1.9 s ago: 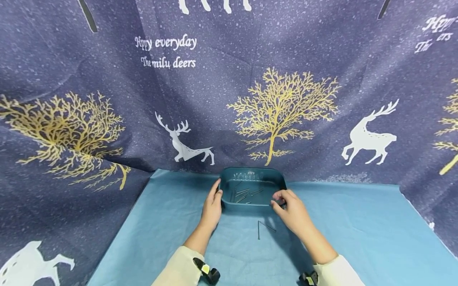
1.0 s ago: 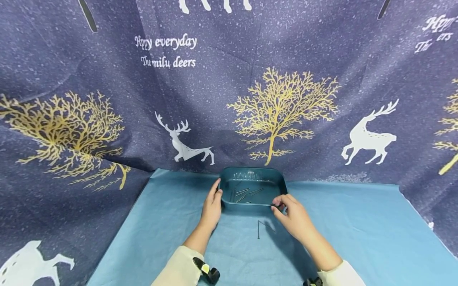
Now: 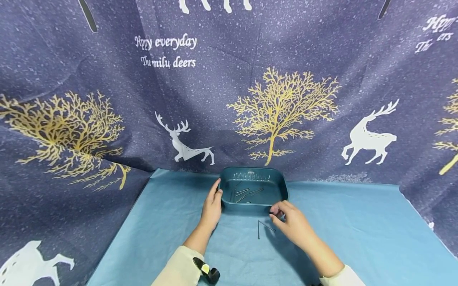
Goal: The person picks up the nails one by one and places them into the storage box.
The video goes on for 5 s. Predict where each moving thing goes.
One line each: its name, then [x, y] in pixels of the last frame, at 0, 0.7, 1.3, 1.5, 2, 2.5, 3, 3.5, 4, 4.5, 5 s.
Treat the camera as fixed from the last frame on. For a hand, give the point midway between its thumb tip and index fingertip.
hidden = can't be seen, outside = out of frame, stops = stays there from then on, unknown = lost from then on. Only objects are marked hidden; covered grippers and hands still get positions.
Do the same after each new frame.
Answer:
thin metal nail: [267, 226] [267, 226] [267, 226] [266, 226] [266, 226] [267, 224] [267, 221] [266, 217] [267, 214] [267, 211] [267, 207]
right hand: [270, 217] [269, 224] [272, 231] [273, 231] [273, 231] [273, 230] [272, 227] [272, 224] [272, 221] [272, 218] [273, 214]

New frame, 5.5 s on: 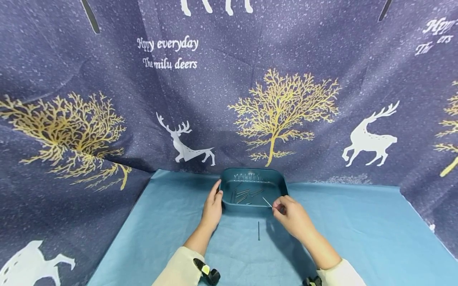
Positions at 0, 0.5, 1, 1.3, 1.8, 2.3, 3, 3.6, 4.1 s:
thin metal nail: [268, 203] [268, 199] [267, 195] [267, 195] [257, 192] [257, 192] hidden hidden hidden
right hand: [273, 211] [272, 206] [271, 202] [271, 201] [269, 193] [269, 196] [270, 203] [269, 209] [267, 214]

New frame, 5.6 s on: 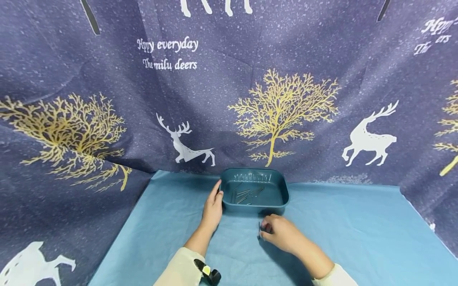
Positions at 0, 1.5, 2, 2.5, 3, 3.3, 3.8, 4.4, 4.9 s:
thin metal nail: [260, 230] [258, 230] [259, 229] [259, 224] [261, 217] [263, 212] [263, 207] [265, 202] [265, 196]
right hand: [261, 233] [264, 235] [263, 233] [263, 229] [265, 223] [267, 218] [267, 214] [268, 208] [268, 202]

